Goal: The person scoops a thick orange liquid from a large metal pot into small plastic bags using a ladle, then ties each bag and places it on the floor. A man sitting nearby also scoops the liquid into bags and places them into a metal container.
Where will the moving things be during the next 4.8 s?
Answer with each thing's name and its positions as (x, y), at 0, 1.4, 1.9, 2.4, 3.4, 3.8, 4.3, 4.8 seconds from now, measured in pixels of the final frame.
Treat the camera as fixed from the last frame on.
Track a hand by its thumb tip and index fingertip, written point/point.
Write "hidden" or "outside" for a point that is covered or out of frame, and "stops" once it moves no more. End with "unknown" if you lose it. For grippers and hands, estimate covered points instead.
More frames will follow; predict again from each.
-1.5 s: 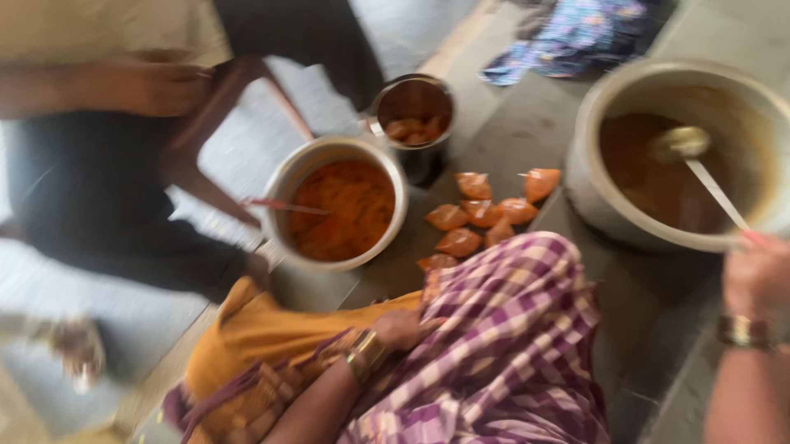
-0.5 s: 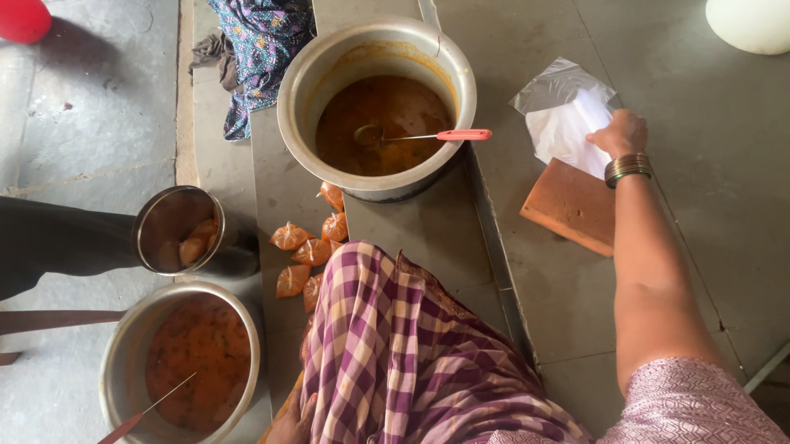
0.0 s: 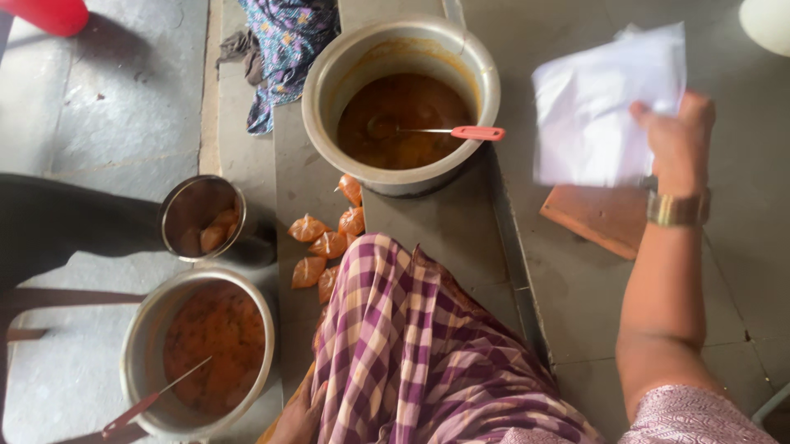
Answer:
stack of empty plastic bags: (607, 111) (428, 224) (436, 253) stops
small clear plastic bag: hidden hidden (313, 245) (179, 353) (231, 370) (220, 364) (218, 359) (207, 394)
left hand: (324, 386)/(311, 369) (314, 405)/(298, 386) (301, 385)/(276, 353) (185, 393)/(195, 390) (228, 386)/(211, 375) (208, 392)/(197, 387) (209, 391)/(205, 381) (200, 420)/(185, 420)
right hand: (629, 113)/(638, 102) (438, 224)/(435, 226) (346, 248)/(347, 248) (209, 342)/(202, 324) (231, 351)/(213, 348) (238, 343)/(203, 324) (230, 331)/(225, 325) (223, 345)/(214, 336)

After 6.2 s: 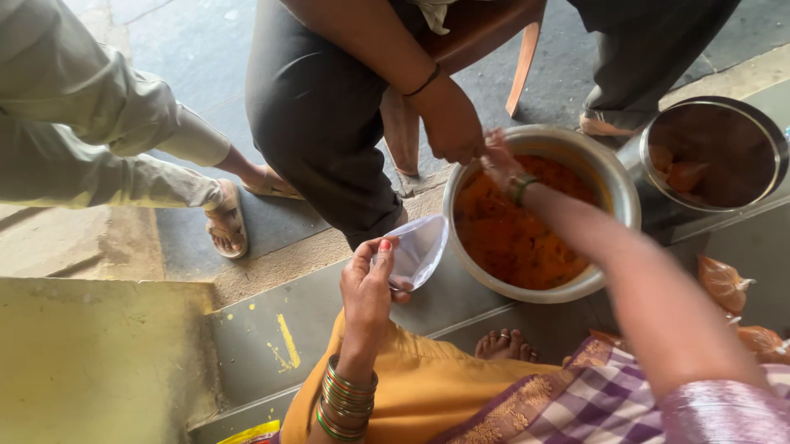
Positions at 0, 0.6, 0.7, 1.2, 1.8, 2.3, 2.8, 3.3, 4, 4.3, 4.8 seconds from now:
steel ladle with red handle: (496, 180) (534, 243) (530, 232) (575, 243) (558, 225) (536, 260) (574, 263) (660, 321) (681, 351) (671, 351) (651, 310)
small clear plastic bag: (415, 250) (431, 231) (433, 229) (451, 223) (467, 231) (470, 228) (464, 227) (484, 224) (504, 230) (504, 228) (500, 223)
left hand: (383, 241)/(396, 243) (397, 219)/(410, 223) (400, 215)/(413, 221) (424, 208)/(432, 217) (443, 210)/(449, 222) (454, 214)/(451, 218) (464, 220)/(448, 215) (490, 240)/(468, 213) (517, 245)/(486, 212) (518, 243)/(487, 210) (510, 237)/(479, 207)
right hand: (490, 167)/(485, 157) (553, 243)/(566, 253) (547, 235)/(555, 248) (572, 249)/(575, 254) (569, 237)/(573, 240) (551, 260)/(557, 271) (596, 265)/(599, 274) (681, 313)/(672, 319) (680, 325)/(678, 322) (664, 331)/(678, 341) (661, 309)/(662, 302)

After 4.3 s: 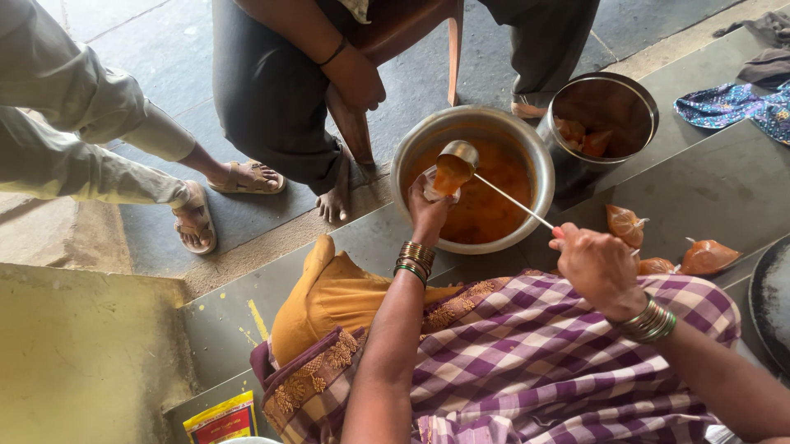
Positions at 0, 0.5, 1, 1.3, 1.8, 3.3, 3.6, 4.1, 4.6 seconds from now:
steel ladle with red handle: (515, 201) (508, 183) (495, 185) (483, 160) (471, 119) (465, 69) stops
small clear plastic bag: (441, 185) (438, 183) (438, 184) (439, 188) (442, 192) (519, 223) (527, 221) (521, 217) (560, 284)
left hand: (452, 195)/(426, 172) (446, 193)/(421, 173) (446, 198)/(421, 176) (446, 202)/(423, 180) (448, 205)/(427, 182) (505, 221)/(504, 211) (508, 210)/(511, 207) (501, 208)/(504, 206) (520, 235)/(528, 239)
right hand: (553, 234)/(566, 243) (556, 225)/(558, 221) (514, 193)/(520, 191) (496, 175)/(508, 163) (479, 125)/(486, 113) (552, 206)/(549, 204) (560, 205)/(559, 199) (551, 200)/(541, 195) (609, 227)/(607, 230)

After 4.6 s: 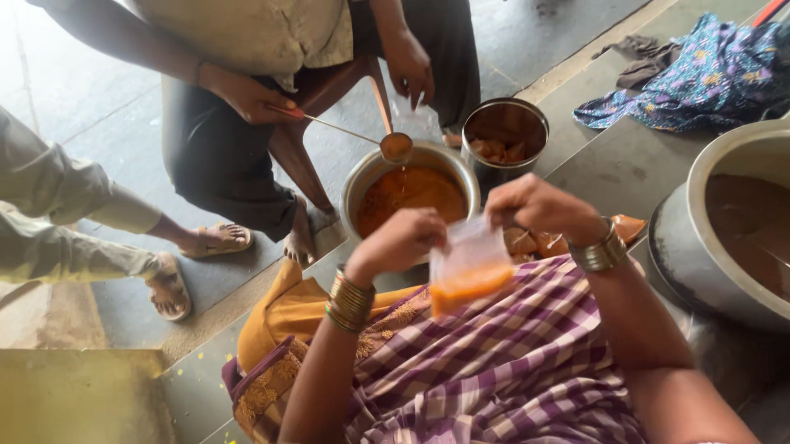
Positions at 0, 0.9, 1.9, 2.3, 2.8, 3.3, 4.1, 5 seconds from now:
small clear plastic bag: (469, 265) (451, 210) (448, 214) (453, 210) (425, 217) (420, 252) (440, 241) (427, 237)
left hand: (429, 232)/(436, 233) (423, 202)/(429, 202) (435, 215)/(442, 216) (436, 218)/(442, 217) (409, 225)/(412, 226) (409, 237)/(412, 244) (433, 223)/(430, 221) (420, 225)/(424, 221)
right hand: (494, 209)/(493, 212) (475, 199)/(466, 199) (449, 211)/(446, 198) (457, 207)/(455, 196) (430, 216)/(431, 217) (421, 235)/(417, 230) (432, 213)/(430, 210) (428, 222)/(428, 214)

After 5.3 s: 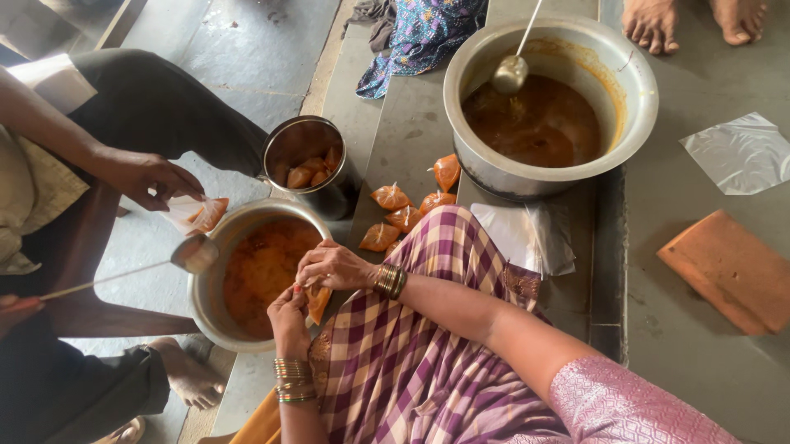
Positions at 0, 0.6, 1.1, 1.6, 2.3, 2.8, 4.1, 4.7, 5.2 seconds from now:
small clear plastic bag: (316, 300) (315, 268) (311, 284) (332, 296) (349, 282) (328, 289) (414, 186) (431, 183) (431, 183)
left hand: (302, 287)/(308, 286) (314, 290)/(312, 280) (299, 290)/(303, 283) (319, 285)/(316, 287) (342, 294)/(335, 274) (319, 281)/(320, 276) (390, 305)/(389, 294) (363, 315)/(364, 313) (354, 315)/(351, 314)
right hand: (310, 286)/(303, 282) (325, 253)/(322, 251) (316, 277)/(307, 275) (314, 281)/(313, 277) (338, 271)/(334, 270) (323, 285)/(317, 275) (391, 204)/(394, 190) (520, 234)/(518, 233) (511, 244)/(511, 247)

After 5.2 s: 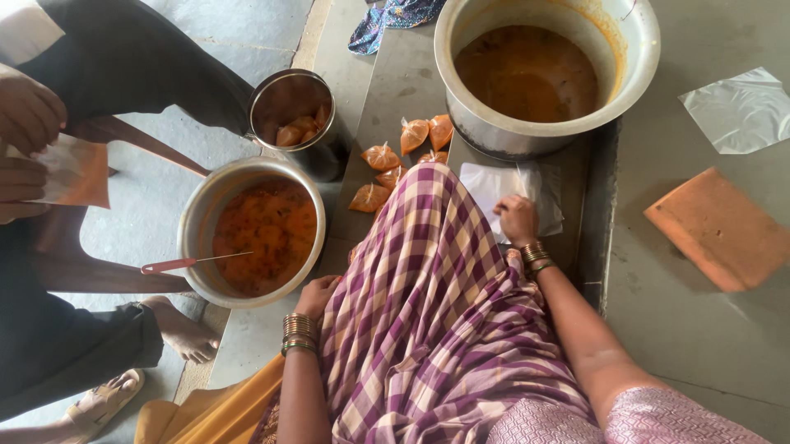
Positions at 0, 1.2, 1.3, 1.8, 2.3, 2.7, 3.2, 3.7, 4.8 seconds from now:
small clear plastic bag: (496, 195) (249, 241) (243, 235) (265, 248) (259, 254) (269, 246) (270, 249) (262, 253) (270, 258)
left hand: (339, 278)/(337, 277) (235, 265)/(240, 266) (238, 264)/(241, 268) (257, 275)/(245, 271) (269, 274)/(263, 271) (258, 276)/(247, 270) (234, 272)/(227, 266) (244, 281)/(235, 280) (253, 294)/(238, 269)
right hand: (497, 204)/(496, 207) (264, 259)/(261, 240) (260, 272)/(258, 247) (282, 238)/(280, 237) (278, 256)/(273, 240) (300, 231)/(295, 217) (289, 203)/(285, 198) (289, 238)/(288, 229) (295, 232)/(292, 214)

